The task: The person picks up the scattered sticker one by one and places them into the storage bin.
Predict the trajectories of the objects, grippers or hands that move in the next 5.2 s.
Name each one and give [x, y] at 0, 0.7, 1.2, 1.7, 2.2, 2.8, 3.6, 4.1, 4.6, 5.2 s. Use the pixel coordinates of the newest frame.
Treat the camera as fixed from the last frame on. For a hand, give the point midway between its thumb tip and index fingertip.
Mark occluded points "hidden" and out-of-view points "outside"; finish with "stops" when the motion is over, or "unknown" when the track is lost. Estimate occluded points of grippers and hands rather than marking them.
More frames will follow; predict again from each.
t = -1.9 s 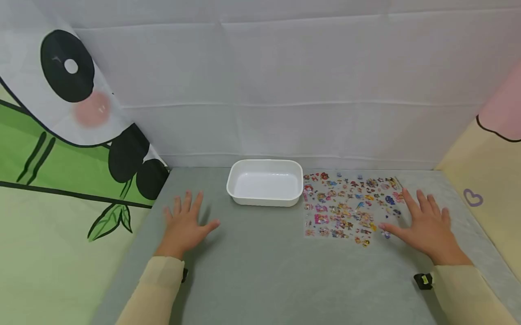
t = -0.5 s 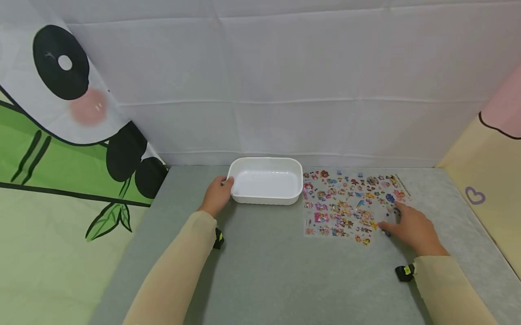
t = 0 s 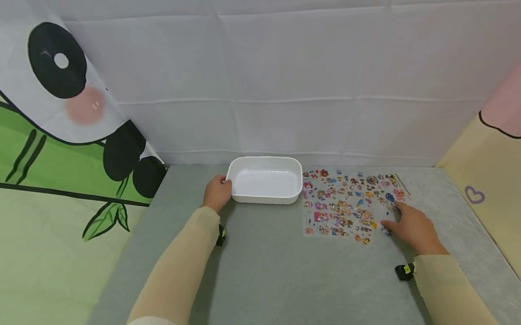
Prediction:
clear sticker sheet with blue and yellow stickers: [379, 210] [379, 209] [380, 209] [379, 206] [376, 202] [373, 197] [366, 195] [349, 195] [335, 183] [307, 176]
right hand: [381, 213] [382, 212] [384, 215] [385, 206] [384, 206] [381, 198] [377, 193] [360, 190] [346, 179] [316, 169]

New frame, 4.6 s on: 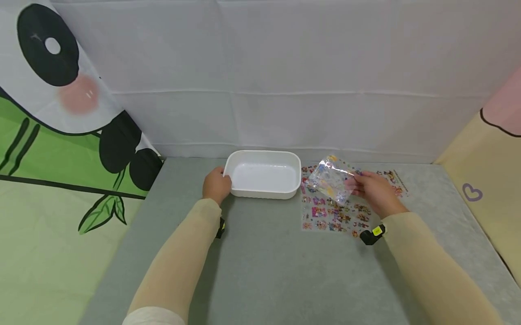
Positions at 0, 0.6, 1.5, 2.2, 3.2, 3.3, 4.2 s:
clear sticker sheet with blue and yellow stickers: [334, 179] [306, 172] [278, 172] [275, 176] [257, 177] stops
right hand: [345, 176] [315, 165] [282, 161] [276, 166] [286, 171] [288, 172] [311, 183]

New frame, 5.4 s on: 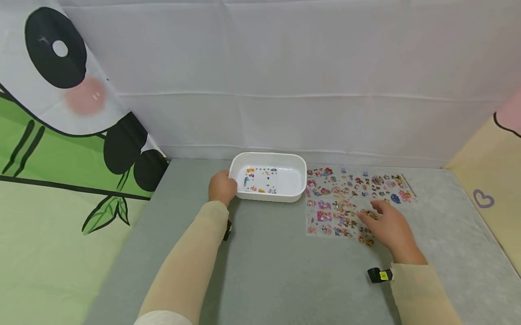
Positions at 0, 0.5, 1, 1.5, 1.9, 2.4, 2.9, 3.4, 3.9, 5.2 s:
clear sticker sheet with brown and orange stickers: [357, 219] [357, 219] [357, 219] [357, 220] [358, 220] [357, 219] [356, 219] [354, 219] [354, 218] [327, 186]
right hand: [356, 207] [361, 214] [364, 218] [365, 217] [365, 217] [364, 216] [363, 216] [361, 210] [363, 208] [338, 177]

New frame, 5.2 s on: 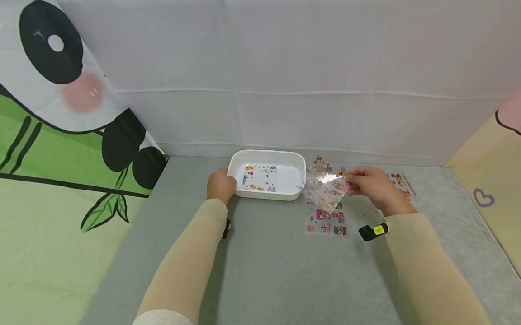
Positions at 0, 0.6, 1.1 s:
clear sticker sheet with brown and orange stickers: [326, 185] [303, 170] [293, 162]
right hand: [338, 176] [316, 159] [306, 153]

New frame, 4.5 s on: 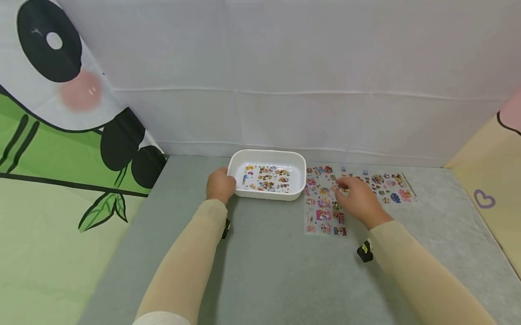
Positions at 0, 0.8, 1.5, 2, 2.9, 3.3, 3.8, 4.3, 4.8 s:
right hand: [328, 187] [329, 203] [329, 204] stops

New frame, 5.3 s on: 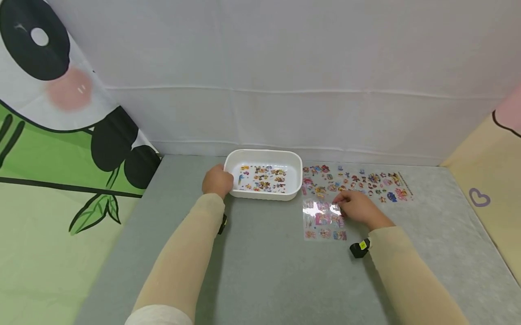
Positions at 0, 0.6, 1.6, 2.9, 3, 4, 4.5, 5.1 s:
clear sticker sheet with pink stickers: [325, 220] [326, 221] [323, 192] [284, 169] [281, 168] [265, 177] [266, 180] [268, 180]
right hand: [329, 203] [329, 203] [329, 179] [294, 160] [292, 159] [270, 166] [273, 168] [281, 169]

